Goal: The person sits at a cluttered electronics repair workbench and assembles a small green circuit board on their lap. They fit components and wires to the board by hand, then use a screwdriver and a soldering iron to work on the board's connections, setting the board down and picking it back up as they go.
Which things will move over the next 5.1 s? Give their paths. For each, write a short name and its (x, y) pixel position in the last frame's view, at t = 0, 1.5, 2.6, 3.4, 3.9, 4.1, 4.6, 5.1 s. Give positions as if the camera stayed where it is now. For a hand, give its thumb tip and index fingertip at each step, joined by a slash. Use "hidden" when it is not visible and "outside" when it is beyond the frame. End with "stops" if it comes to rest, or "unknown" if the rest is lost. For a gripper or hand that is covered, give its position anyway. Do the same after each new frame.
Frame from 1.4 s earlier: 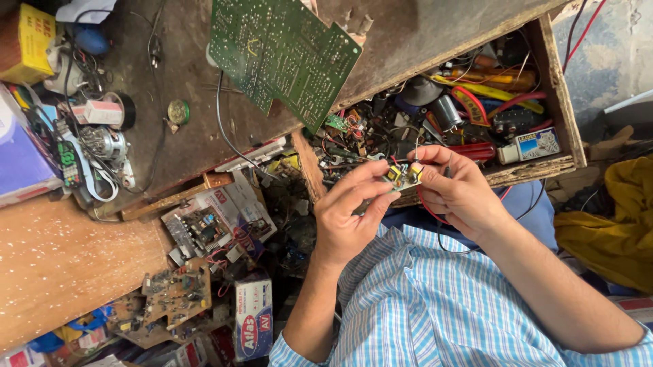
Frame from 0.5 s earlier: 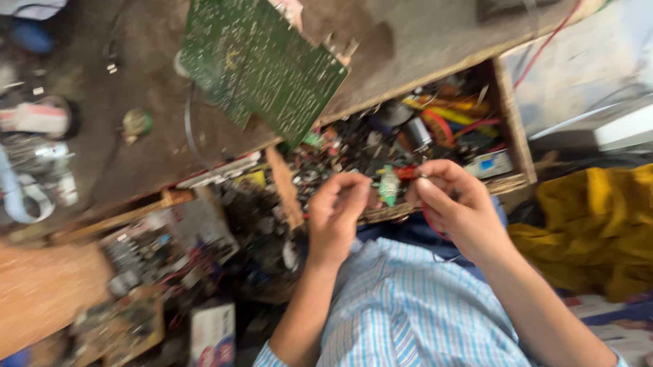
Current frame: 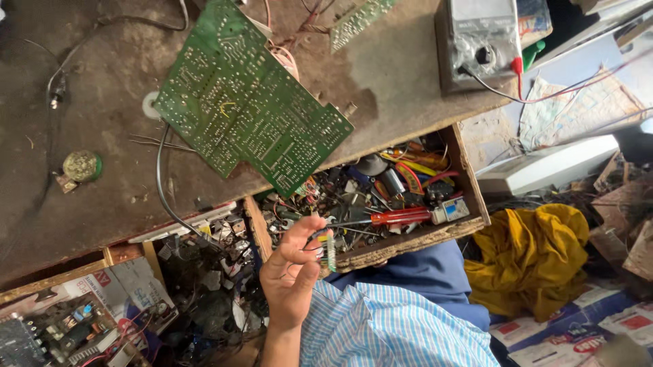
small green circuit board: (328, 250) (240, 310) (286, 314) (303, 264) (261, 278) (232, 284) (175, 308) (201, 304)
yellow-handled soldering iron: hidden hidden hidden (491, 232) (263, 212) (174, 181) (63, 185) (295, 211)
wooden drawer of tools and parts: (365, 204) (345, 199) (361, 184) stops
red and black tester leads: (571, 90) (482, 120) stops
left hand: (317, 266)/(314, 261) (238, 320)/(239, 293) (298, 330)/(283, 293) (308, 273)/(307, 243) (262, 284)/(248, 247) (232, 294)/(218, 267) (188, 319)/(172, 297) (219, 315)/(190, 296)
right hand: (504, 123)/(515, 103) (327, 245)/(345, 230) (320, 188)/(322, 195) (486, 237)/(452, 235) (317, 257)/(314, 218) (212, 230)/(208, 190) (91, 196)/(77, 177) (317, 243)/(311, 214)

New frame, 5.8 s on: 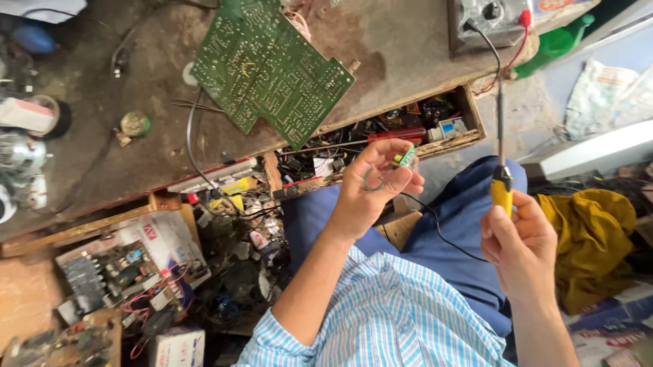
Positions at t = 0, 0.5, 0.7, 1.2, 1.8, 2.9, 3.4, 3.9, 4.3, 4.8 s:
small green circuit board: (404, 158) (395, 137) (409, 132) (415, 125) (422, 125) (414, 106) (419, 106) (433, 133) (434, 131) (399, 120)
yellow-handled soldering iron: (502, 175) (493, 171) (490, 151) (462, 92) (470, 91) (465, 165) (457, 167) (487, 116) (477, 111) (495, 143)
left hand: (410, 173)/(411, 149) (388, 139)/(395, 124) (404, 142)/(406, 119) (403, 129)/(409, 113) (415, 128)/(417, 117) (397, 105)/(403, 97) (405, 109)/(408, 98) (423, 122)/(429, 120) (445, 140)/(441, 119) (390, 102)/(400, 117)
right hand: (497, 210)/(495, 195) (487, 199)/(494, 184) (467, 180)/(471, 169) (428, 127)/(445, 112) (433, 125)/(452, 108) (476, 188)/(487, 169) (468, 187)/(474, 169) (450, 158)/(475, 131) (435, 148)/(463, 125) (494, 164)/(502, 144)

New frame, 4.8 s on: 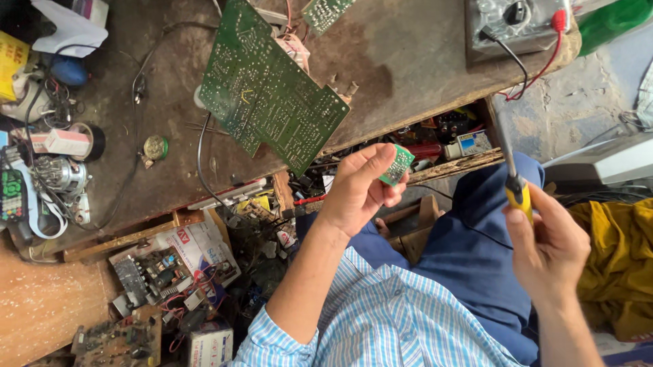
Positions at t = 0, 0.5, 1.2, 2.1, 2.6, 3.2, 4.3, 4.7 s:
small green circuit board: (397, 165) (388, 159) (400, 160) (418, 160) (402, 178) (319, 187) (351, 185) (353, 179)
yellow-handled soldering iron: (515, 183) (478, 211) (475, 211) (483, 214) (477, 223) (425, 240) (444, 240) (446, 235)
left hand: (385, 148)/(399, 160) (377, 137)/(388, 156) (388, 143)/(400, 164) (402, 166)/(412, 181) (385, 186)/(399, 199) (297, 197)/(322, 172) (338, 199)/(358, 168) (339, 188)/(358, 160)
right hand: (513, 209)/(525, 185) (487, 232)/(501, 211) (485, 234)/(496, 212) (494, 235)/(498, 212) (491, 245)/(490, 223) (431, 266)/(435, 252) (454, 264)/(457, 243) (457, 259)/(461, 238)

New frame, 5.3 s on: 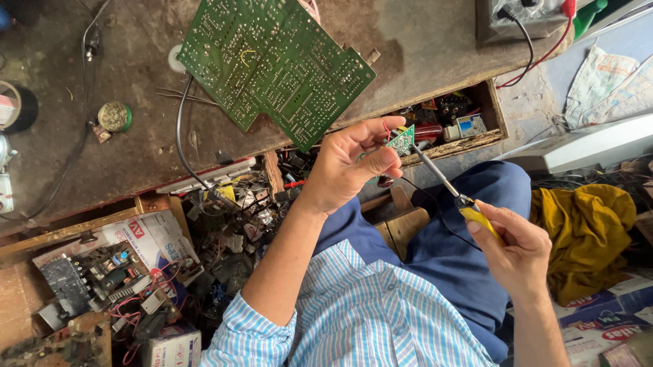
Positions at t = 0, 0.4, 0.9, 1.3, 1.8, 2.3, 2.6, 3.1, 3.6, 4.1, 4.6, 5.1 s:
small green circuit board: (401, 141) (410, 131) (412, 122) (403, 116) (421, 149) (441, 164) (438, 165) (415, 142) (414, 143) (420, 144) (430, 148) (429, 146)
yellow-handled soldering iron: (465, 203) (469, 198) (479, 191) (544, 162) (512, 134) (505, 138) (500, 138) (495, 193) (477, 200) stops
left hand: (393, 154)/(401, 123) (401, 143)/(413, 113) (407, 137)/(414, 106) (396, 137)/(399, 105) (425, 169)/(421, 122) (430, 182)/(442, 142) (432, 182)/(438, 151) (400, 140)/(414, 125) (402, 142)/(419, 129) (413, 145)/(425, 129) (421, 147)/(432, 134) (420, 144)/(432, 133)
right hand: (473, 225)/(478, 204) (482, 220)/(482, 202) (488, 214)/(494, 194) (545, 184)/(562, 165) (480, 173)/(499, 156) (440, 180)/(487, 158) (448, 184)/(485, 162) (504, 223)/(517, 202) (491, 226)/(501, 206) (493, 220)/(492, 202) stops

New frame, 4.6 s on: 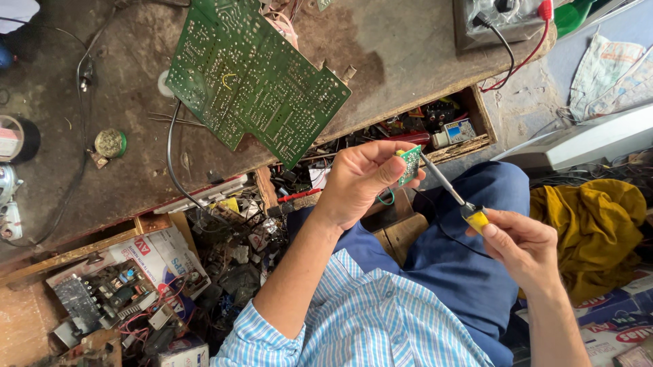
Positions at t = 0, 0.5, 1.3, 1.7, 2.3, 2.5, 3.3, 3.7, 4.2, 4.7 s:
small green circuit board: (408, 164) (407, 162) (418, 107) (377, 63) stops
yellow-handled soldering iron: (469, 210) (471, 208) (539, 185) (501, 185) hidden hidden hidden hidden hidden hidden
wooden drawer with phone and tin: (82, 251) (82, 251) (82, 251) (82, 251) (68, 227) (69, 227) (83, 235) (77, 241) (77, 257) (87, 258)
left hand: (400, 163)/(413, 148) (400, 160)/(412, 147) (422, 123)/(411, 101) (449, 164)/(441, 130) (128, 182)/(136, 185) (139, 194)/(141, 195) (119, 225)/(135, 238) (107, 235)/(130, 240) (145, 246)/(165, 245) (408, 174)/(392, 138)
right hand: (489, 227)/(482, 212) (488, 226)/(484, 210) (540, 210)/(540, 201) (484, 202)/(486, 183) (371, 117)/(373, 112) (358, 111)/(362, 109) (339, 208)/(339, 198) (351, 237)/(340, 219) (366, 229)/(371, 223) (382, 208)/(372, 199)

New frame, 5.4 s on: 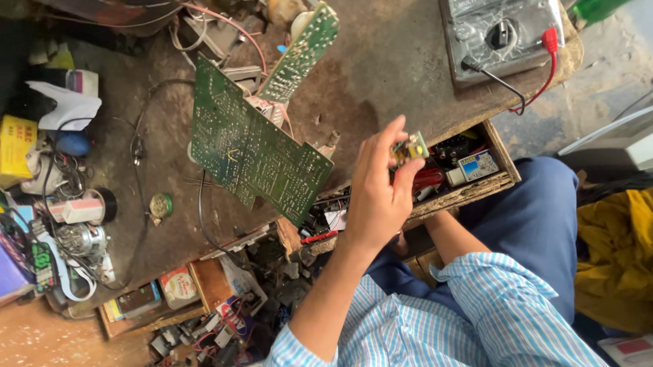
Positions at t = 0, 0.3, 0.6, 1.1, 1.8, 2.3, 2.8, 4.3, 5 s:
small green circuit board: (410, 151) (402, 172) (421, 206) (426, 259) (453, 222) (469, 198) (482, 182) (421, 174) (412, 170)
yellow-handled soldering iron: hidden hidden hidden (570, 231) (551, 164) (579, 147) (593, 143) (576, 181) (532, 214)
left hand: (418, 163)/(401, 121) (407, 188)/(405, 157) (436, 219)/(428, 184) (436, 267)/(434, 236) (442, 241)/(444, 222) (467, 222)/(461, 200) (471, 203)/(470, 184) (398, 180)/(415, 157) (397, 163)/(416, 156)
right hand: (401, 126)/(382, 120) (411, 138)/(394, 136) (427, 192)/(420, 205) (514, 270)/(509, 255) (473, 220)/(487, 210) (489, 203)/(505, 193) (489, 200)/(516, 188) (570, 227)/(579, 194) (547, 241)/(567, 221)

